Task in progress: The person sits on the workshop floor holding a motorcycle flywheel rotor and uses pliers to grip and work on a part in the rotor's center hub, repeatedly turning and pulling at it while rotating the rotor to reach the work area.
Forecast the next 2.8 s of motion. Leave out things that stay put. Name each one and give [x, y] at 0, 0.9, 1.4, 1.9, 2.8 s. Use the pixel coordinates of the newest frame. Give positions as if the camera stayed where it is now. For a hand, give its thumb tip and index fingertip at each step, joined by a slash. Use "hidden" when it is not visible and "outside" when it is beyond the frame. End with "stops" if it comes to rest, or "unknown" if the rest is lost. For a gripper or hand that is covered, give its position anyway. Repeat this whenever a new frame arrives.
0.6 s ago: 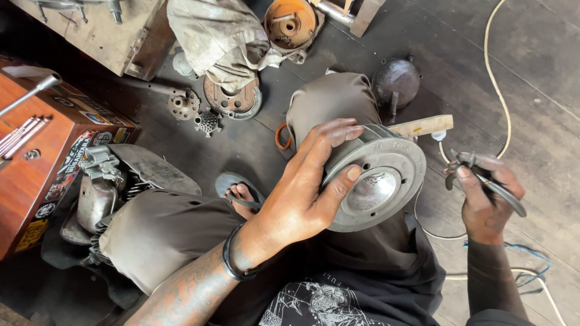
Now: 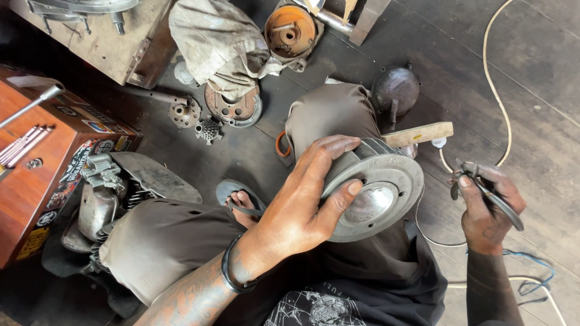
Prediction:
dark-handled pliers: [486, 193] [493, 193] [488, 197] [418, 237] [422, 216]
left hand: [357, 188]/[355, 144] [353, 183]/[344, 134] [353, 178]/[344, 132] [346, 180]/[322, 133] [354, 178]/[329, 127]
right hand: [464, 181]/[471, 169] [496, 188]/[489, 177] [478, 191]/[476, 176] [398, 217]/[407, 217] [398, 200]/[412, 191]

